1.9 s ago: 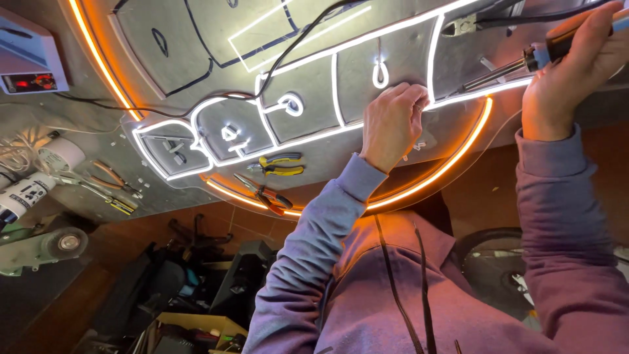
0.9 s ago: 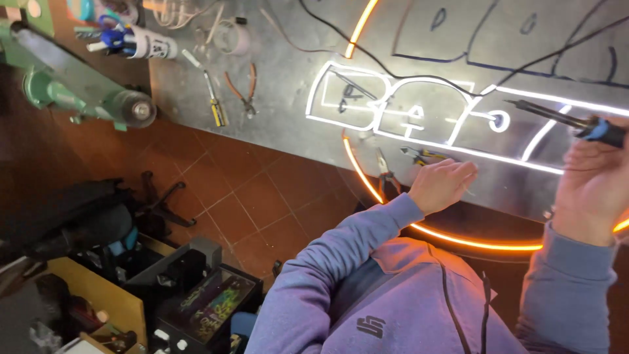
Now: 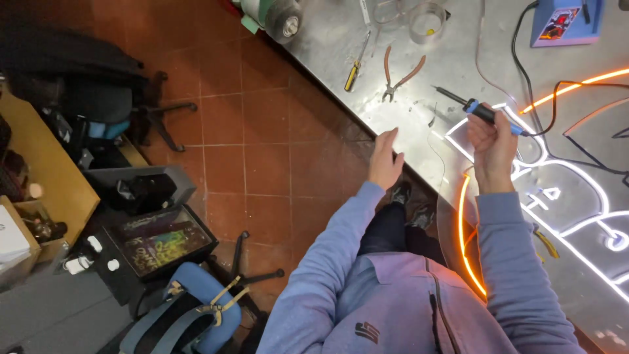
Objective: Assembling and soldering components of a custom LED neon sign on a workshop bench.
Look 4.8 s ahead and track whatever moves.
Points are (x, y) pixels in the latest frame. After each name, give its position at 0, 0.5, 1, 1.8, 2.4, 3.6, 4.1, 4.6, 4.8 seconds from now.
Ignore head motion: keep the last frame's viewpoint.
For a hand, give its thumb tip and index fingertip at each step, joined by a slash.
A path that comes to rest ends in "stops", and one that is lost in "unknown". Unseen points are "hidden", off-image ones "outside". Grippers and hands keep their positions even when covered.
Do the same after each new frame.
blue and black soldering iron: (477, 109) (347, 86) (296, 40) (287, 29) (282, 32) (281, 47) (273, 50) (271, 35) (282, 24)
left hand: (402, 153)/(397, 127) (213, 32)/(224, 34) (194, 2)/(210, 7) (196, 8)/(217, 13) (191, 6)/(211, 15) (205, 24)/(224, 21) stops
right hand: (505, 111)/(488, 105) (362, 89)/(359, 91) (305, 41)/(302, 43) (294, 30)/(293, 31) (289, 34)/(287, 35) (290, 49)/(286, 49) (283, 48)/(279, 50) (285, 34)/(279, 36) (295, 25)/(289, 27)

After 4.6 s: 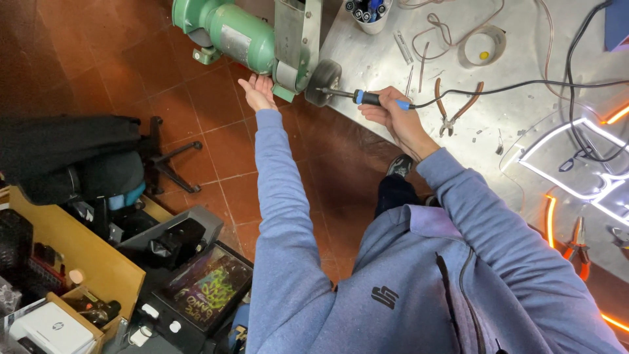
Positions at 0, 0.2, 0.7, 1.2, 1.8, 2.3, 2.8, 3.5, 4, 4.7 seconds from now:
blue and black soldering iron: (365, 97) (378, 83) (368, 95) (348, 118) outside hidden hidden outside hidden hidden
slim metal craft knife: (580, 142) (580, 142) (580, 142) (580, 142) (580, 142) (580, 142) (580, 142) (580, 142) (580, 142) (603, 130)
left hand: (236, 78)/(252, 73) (235, 78)/(251, 73) (233, 75)/(250, 71) (235, 81)/(251, 76) (378, 158)/(378, 175) (481, 196)/(460, 209) (584, 243)/(560, 248) (537, 226)/(525, 231) (580, 212)/(577, 210) outside
right hand: (384, 94)/(374, 97) (396, 83)/(386, 85) (375, 99)/(372, 96) (358, 118)/(350, 117) outside outside unknown

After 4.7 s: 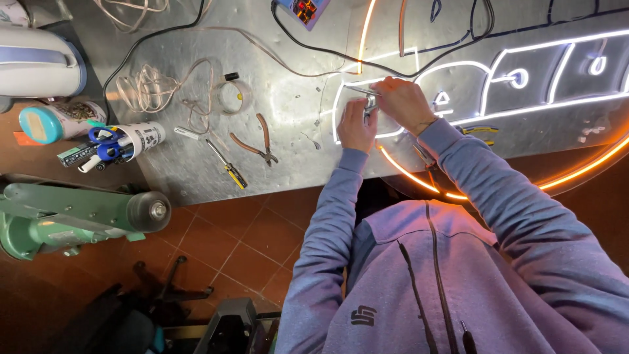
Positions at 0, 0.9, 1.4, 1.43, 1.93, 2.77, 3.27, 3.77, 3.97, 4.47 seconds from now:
slim metal craft knife: (362, 89) (419, 85) (424, 90) stops
left hand: (378, 110)/(369, 102) (372, 104)/(369, 90) (370, 111)/(369, 86) (371, 112)/(369, 86) (504, 129)/(502, 115) (577, 115)/(593, 103) (590, 117)/(609, 103) (549, 129)/(566, 115) stops
right hand: (378, 98)/(380, 94) (426, 90)/(422, 84) (527, 139)/(526, 133) (538, 138)/(536, 132) outside outside/(628, 103) outside outside outside (606, 111)/(609, 98)

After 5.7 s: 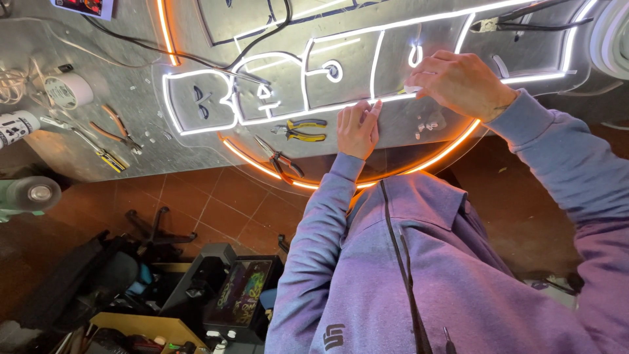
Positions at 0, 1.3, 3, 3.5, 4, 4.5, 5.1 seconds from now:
small white glue bottle: (415, 86) (463, 79) hidden hidden hidden hidden hidden
left hand: (371, 115)/(379, 101) (373, 116)/(381, 102) (419, 96)/(434, 89) (410, 93)/(428, 86) (405, 99)/(421, 88) (406, 102)/(406, 70) (385, 106)/(394, 91)
right hand: (420, 89)/(409, 79) (473, 82)/(459, 72) outside (442, 95)/(445, 81) (438, 94)/(436, 90) (447, 90)/(422, 87) (445, 88)/(423, 88)

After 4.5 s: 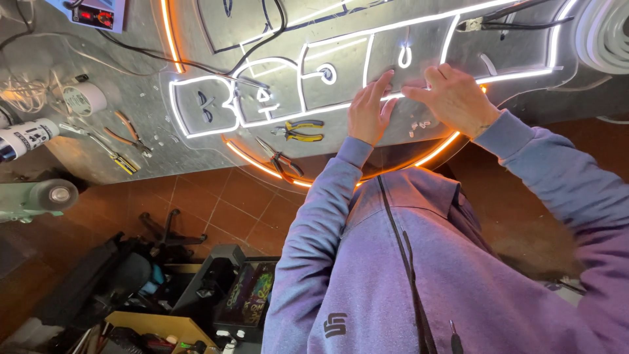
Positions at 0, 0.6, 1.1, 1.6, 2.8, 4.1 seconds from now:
left hand: (393, 102)/(390, 72) (372, 107)/(379, 92) (371, 100)/(379, 95) (381, 89)/(381, 88) (383, 104)/(390, 89) (393, 96)/(396, 89)
right hand: (430, 89)/(407, 87) (429, 88)/(407, 88) (427, 90)/(406, 89) (425, 90)/(410, 89) (423, 83)/(403, 87) (422, 99)/(404, 83)

